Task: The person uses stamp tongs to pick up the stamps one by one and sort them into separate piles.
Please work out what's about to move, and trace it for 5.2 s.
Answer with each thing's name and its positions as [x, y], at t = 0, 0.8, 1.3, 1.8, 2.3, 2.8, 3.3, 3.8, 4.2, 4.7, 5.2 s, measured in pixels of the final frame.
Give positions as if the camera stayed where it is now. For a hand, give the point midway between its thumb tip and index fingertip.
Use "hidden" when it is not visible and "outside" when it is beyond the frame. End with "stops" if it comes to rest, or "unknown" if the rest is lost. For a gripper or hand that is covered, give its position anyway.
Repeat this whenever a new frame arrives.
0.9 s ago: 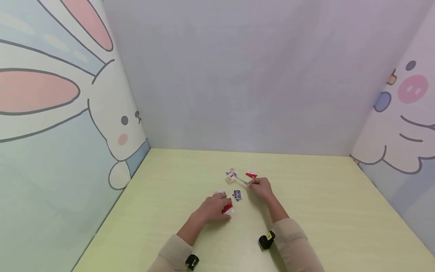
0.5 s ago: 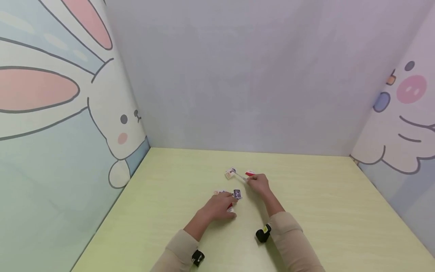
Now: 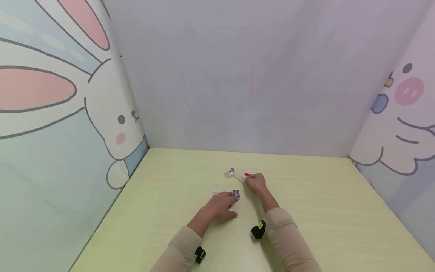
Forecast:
metal stamp tongs: [241, 178] [242, 180] [246, 182] [249, 192] [251, 196] [249, 199] [249, 199] [248, 201] [248, 201] [248, 202] [252, 200]
right hand: [248, 183] [249, 187] [252, 190] [256, 198] [258, 203] [257, 205] [257, 205] [258, 208] [258, 208] [257, 207] [261, 206]

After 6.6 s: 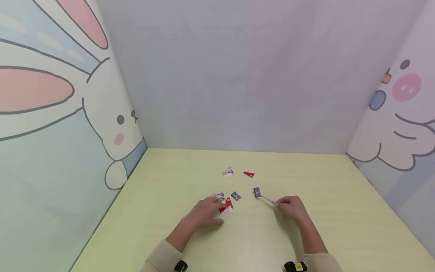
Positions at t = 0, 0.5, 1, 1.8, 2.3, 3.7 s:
metal stamp tongs: [269, 200] [278, 198] [283, 192] [290, 187] [287, 185] [294, 194]
dark blue stamp: [257, 193] [265, 189] [271, 183] [279, 177] stops
left hand: [224, 218] [220, 222] [222, 227] stops
right hand: [280, 208] [287, 205] [293, 199] [299, 193] [296, 193] [302, 206]

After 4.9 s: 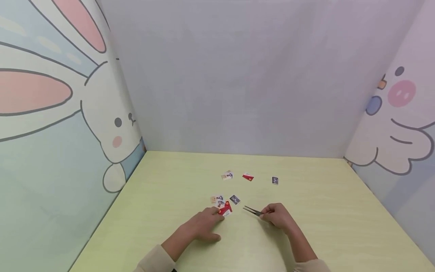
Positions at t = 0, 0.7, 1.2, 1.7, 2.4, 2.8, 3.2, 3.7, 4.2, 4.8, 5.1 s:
metal stamp tongs: [255, 212] [244, 212] [240, 212] [238, 215] [239, 215] [240, 213] [244, 211] [248, 210] [252, 209] [255, 204] [257, 200]
red and white stamp: [225, 211] [225, 211] [225, 211] [225, 211] [225, 210] [225, 209] [229, 207] [235, 205] [238, 204] [242, 199] [245, 195]
left hand: [223, 233] [223, 232] [223, 233] [223, 233] [221, 232] [221, 228] [219, 226] stops
right hand: [263, 220] [252, 219] [246, 218] [245, 220] [247, 220] [248, 220] [251, 217] [257, 216] [260, 216] [264, 211] [266, 207]

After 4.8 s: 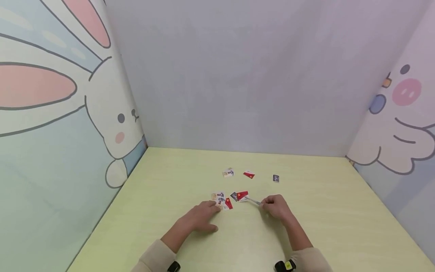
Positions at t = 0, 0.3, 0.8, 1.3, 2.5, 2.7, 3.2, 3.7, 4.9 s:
metal stamp tongs: [256, 202] [257, 198] [261, 193] [261, 191] [262, 181] [261, 181] [260, 180] [260, 180] [266, 183]
red and white stamp: [243, 196] [245, 192] [250, 186] [249, 187] [251, 176] stops
right hand: [264, 209] [266, 205] [270, 199] [269, 199] [268, 188] [268, 186] [267, 186] [267, 187] [273, 192]

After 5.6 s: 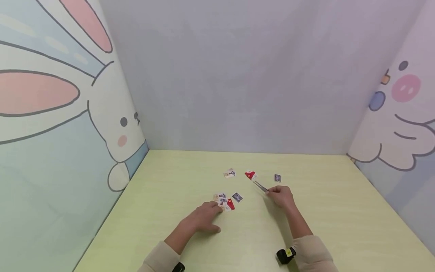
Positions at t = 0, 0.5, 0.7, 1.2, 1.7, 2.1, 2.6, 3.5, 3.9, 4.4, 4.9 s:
metal stamp tongs: [262, 187] [254, 190] [251, 192] [250, 194] [245, 198] [240, 200] [238, 200] [239, 201] [240, 201] [244, 197] [245, 192]
white and purple illustrated stamp: [223, 203] [223, 203] [223, 203] [223, 203] [223, 203] [223, 203] [223, 203] [223, 203] [225, 202] [229, 199] [230, 192]
right hand: [269, 196] [262, 197] [259, 197] [257, 199] [250, 201] [246, 203] [244, 203] [244, 204] [246, 203] [252, 200] [252, 196]

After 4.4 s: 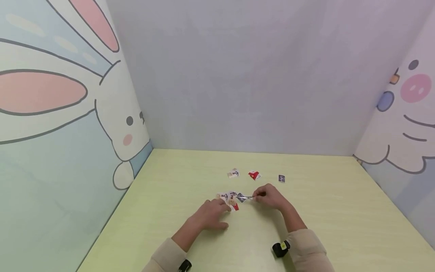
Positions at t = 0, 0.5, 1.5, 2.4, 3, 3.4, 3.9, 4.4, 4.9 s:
metal stamp tongs: [247, 197] [249, 192] [248, 184] [247, 179] [248, 179] [248, 178] [247, 179] [247, 182] [246, 189]
white and purple illustrated stamp: [232, 199] [234, 192] [235, 181] [235, 174] stops
right hand: [255, 201] [256, 196] [256, 189] [255, 185] [255, 186] [255, 186] [254, 186] [254, 189] [254, 196]

